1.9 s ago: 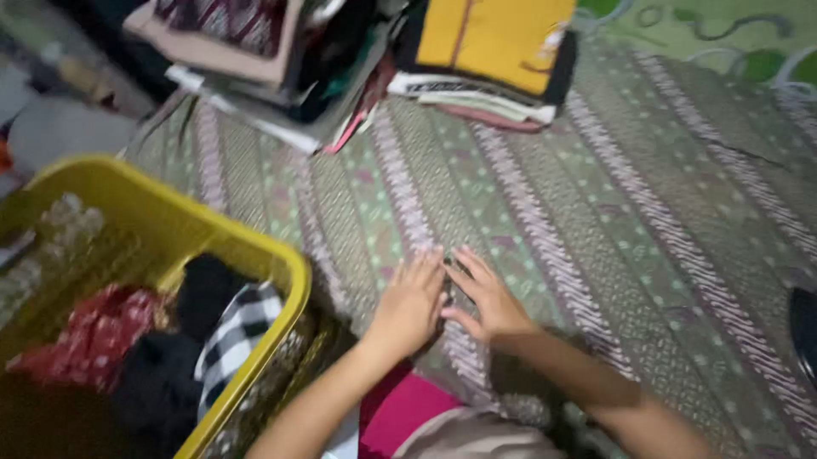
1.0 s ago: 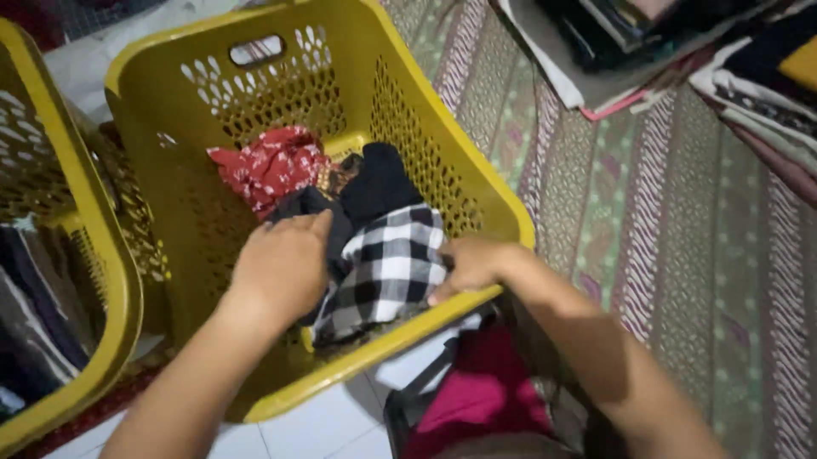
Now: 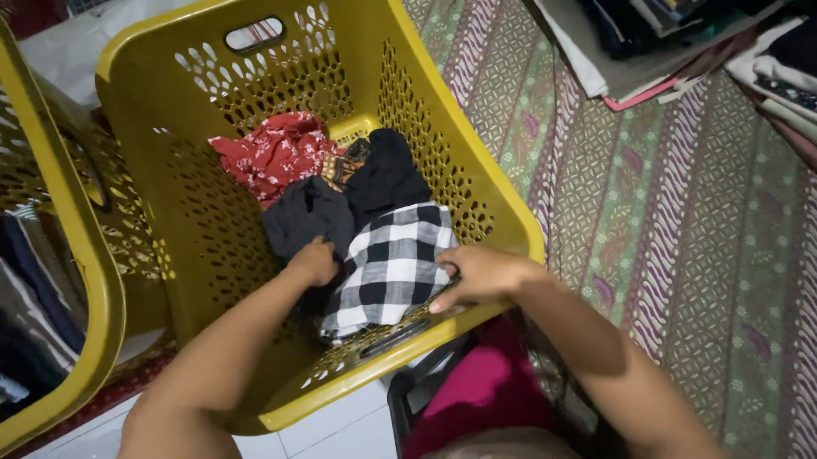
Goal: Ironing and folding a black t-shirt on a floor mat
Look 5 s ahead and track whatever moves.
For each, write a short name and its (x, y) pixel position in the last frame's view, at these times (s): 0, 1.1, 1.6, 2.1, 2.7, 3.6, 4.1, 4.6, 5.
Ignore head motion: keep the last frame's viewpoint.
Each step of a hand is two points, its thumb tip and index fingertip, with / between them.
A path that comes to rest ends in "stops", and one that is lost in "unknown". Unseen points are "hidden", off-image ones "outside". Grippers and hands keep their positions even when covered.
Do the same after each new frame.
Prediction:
black t-shirt with white print: (309, 223) outside hidden outside outside outside outside outside outside
left hand: (335, 268)/(326, 253) (597, 310)/(641, 227) outside (789, 395)/(734, 362) (724, 425)/(745, 418) (703, 362)/(702, 334) (756, 304)/(765, 259) (664, 386)/(653, 370) (600, 311)/(575, 279)
right hand: (439, 316)/(444, 275) (808, 345)/(811, 310) unknown

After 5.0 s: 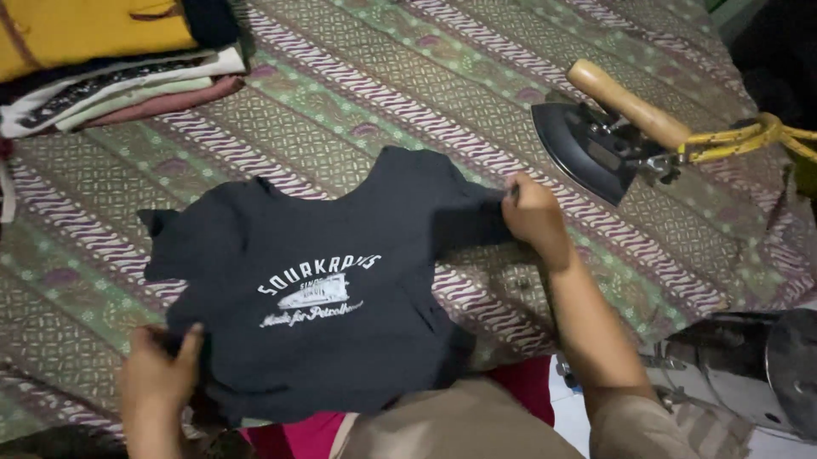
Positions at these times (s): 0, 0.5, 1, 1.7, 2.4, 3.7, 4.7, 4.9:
black t-shirt with white print: (325, 287) (342, 282) (349, 272) (331, 278) (346, 266) (331, 265) stops
left hand: (197, 332)/(161, 344) (409, 171)/(395, 147) (433, 167)/(426, 149) (436, 290)/(427, 264) (382, 117)/(373, 113) (429, 157)/(402, 125) stops
right hand: (512, 200)/(510, 190) (505, 182)/(514, 197) (491, 172)/(512, 154) (483, 203)/(493, 197) (497, 141)/(501, 138) (491, 131)/(499, 138) (470, 150)/(482, 147) (479, 149)/(487, 142)

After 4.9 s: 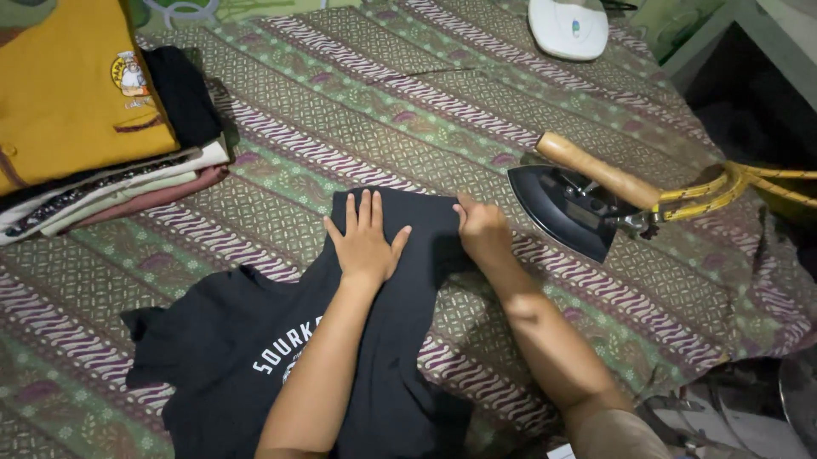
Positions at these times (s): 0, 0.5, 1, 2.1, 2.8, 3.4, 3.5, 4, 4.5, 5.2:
black t-shirt with white print: (313, 342) (303, 338) (308, 333) (308, 333) (318, 334) (313, 344) (313, 343) (329, 343) (332, 345) (324, 343)
black iron with wooden handle: (580, 201) (580, 201) (580, 201) (580, 201) (580, 201) (580, 201) (580, 201) (580, 201) (580, 201) (559, 208)
left hand: (407, 228)/(376, 197) (408, 228)/(376, 196) (411, 223)/(378, 192) (410, 219)/(376, 188) (443, 267)/(443, 262) (405, 224)/(401, 197) (411, 229)/(398, 200) (395, 238)/(364, 196) stops
right hand: (455, 207)/(462, 199) (455, 196)/(463, 191) (463, 198)/(473, 195) (459, 249)/(481, 252) (461, 265)/(474, 257) (427, 214)/(440, 198) (413, 245)/(422, 211) (418, 240)/(442, 196) (423, 242)/(448, 201) (544, 181)/(581, 181)

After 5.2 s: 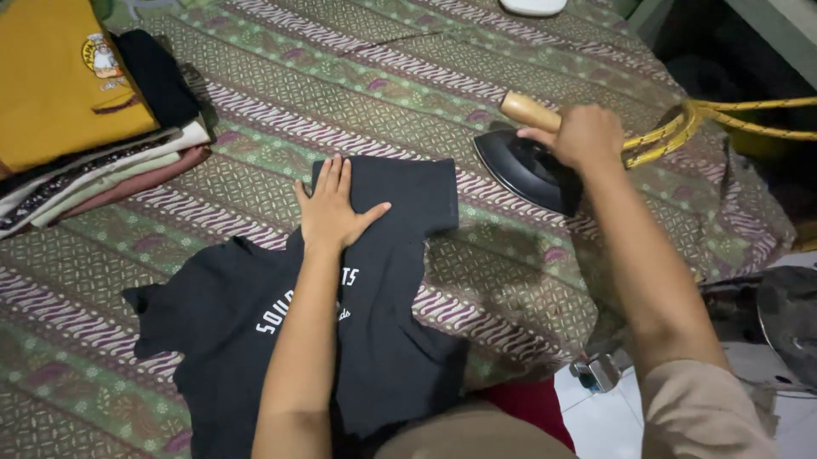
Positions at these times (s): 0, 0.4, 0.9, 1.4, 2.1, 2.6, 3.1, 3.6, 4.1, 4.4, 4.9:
black t-shirt with white print: (325, 312) (313, 314) (318, 316) (317, 321) (311, 328) (318, 326) (318, 326) (322, 325) (320, 321) stops
black iron with wooden handle: (543, 157) (517, 175) (525, 170) (525, 176) (435, 187) (425, 187) (425, 189) (415, 178) (442, 203) (461, 208) (413, 183)
left hand: (388, 206)/(349, 164) (411, 212)/(395, 203) (479, 266)/(465, 235) (474, 293)/(466, 250) (477, 327)/(472, 289) (259, 276)/(250, 254) (197, 272)/(169, 272) (146, 280)/(138, 295) (149, 282)/(140, 298) stops
right hand: (527, 135)/(563, 133) (503, 147)/(540, 145) (515, 143)/(556, 144) (522, 148)/(558, 145) (405, 168)/(441, 149) (398, 163)/(431, 149) (394, 175)/(437, 151) (388, 159)/(431, 141) (426, 193)/(463, 170) (459, 212)/(486, 181) (388, 165)/(427, 149)

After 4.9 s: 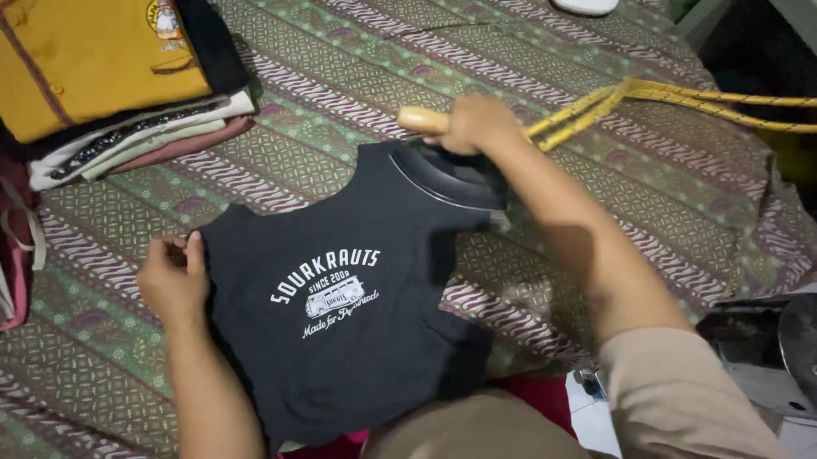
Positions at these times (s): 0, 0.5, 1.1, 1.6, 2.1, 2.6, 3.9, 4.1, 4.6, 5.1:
black t-shirt with white print: (340, 293) (333, 290) (335, 285) (333, 285) (334, 293) (338, 293) (331, 287) (331, 281) (332, 288) (339, 165)
black iron with wooden handle: (453, 163) (461, 184) (509, 217) (513, 202) (464, 177) (473, 187) (577, 160) (589, 156) (600, 191) (600, 191)
left hand: (191, 237)/(181, 250) (437, 321)/(406, 291) (400, 323)/(390, 323) (396, 324)/(384, 326) (398, 329)/(386, 331) (261, 256)/(232, 236) (199, 256)/(167, 266) (222, 265)/(176, 263) (232, 259)/(203, 251) (256, 256)/(257, 239)
right hand: (429, 143)/(468, 131) (428, 180)/(467, 153) (484, 224)/(483, 188) (496, 212)/(497, 179) (425, 151)/(470, 144) (439, 170)/(486, 161) (551, 121)/(608, 135) (560, 114)/(632, 51) (421, 353)/(396, 332) (396, 127)/(392, 83)

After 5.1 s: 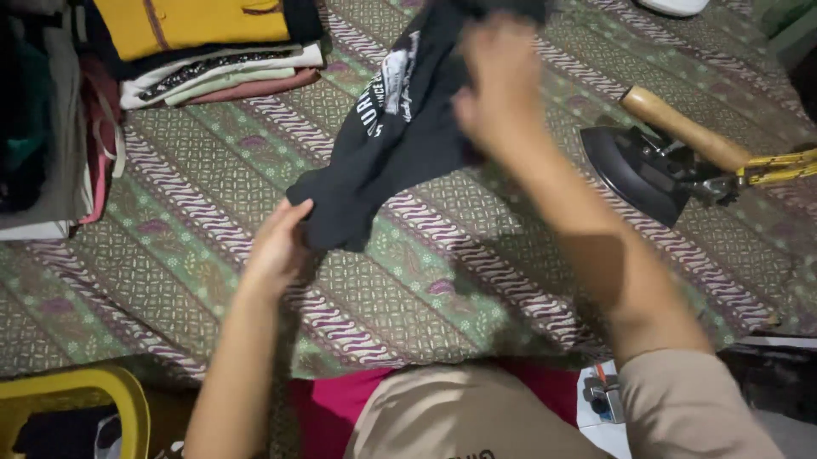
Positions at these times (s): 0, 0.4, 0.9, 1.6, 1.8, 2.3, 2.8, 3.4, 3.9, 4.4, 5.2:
black t-shirt with white print: (402, 121) (449, 123) (573, 170) (446, 13) (418, 132) (407, 141) (419, 142) (424, 150) (412, 146) (421, 141) (424, 143)
left hand: (311, 198)/(313, 185) (400, 237)/(402, 224) (471, 192)/(465, 140) (245, 20)/outside (245, 166)/(250, 148) (444, 251)/(427, 217) (460, 220)/(448, 204) (480, 203)/(482, 196) (505, 135)/(505, 123) (498, 246)/(499, 231) (515, 218)/(521, 169)
right hand: (461, 93)/(466, 47) (440, 208)/(443, 217) (669, 217)/(661, 171) (621, 52)/outside (556, 197)/(539, 150) (511, 194)/(534, 197) (561, 185)/(578, 172) (519, 210)/(549, 211) (544, 172)/(565, 175) (539, 182)/(554, 180) (549, 195)/(560, 154)

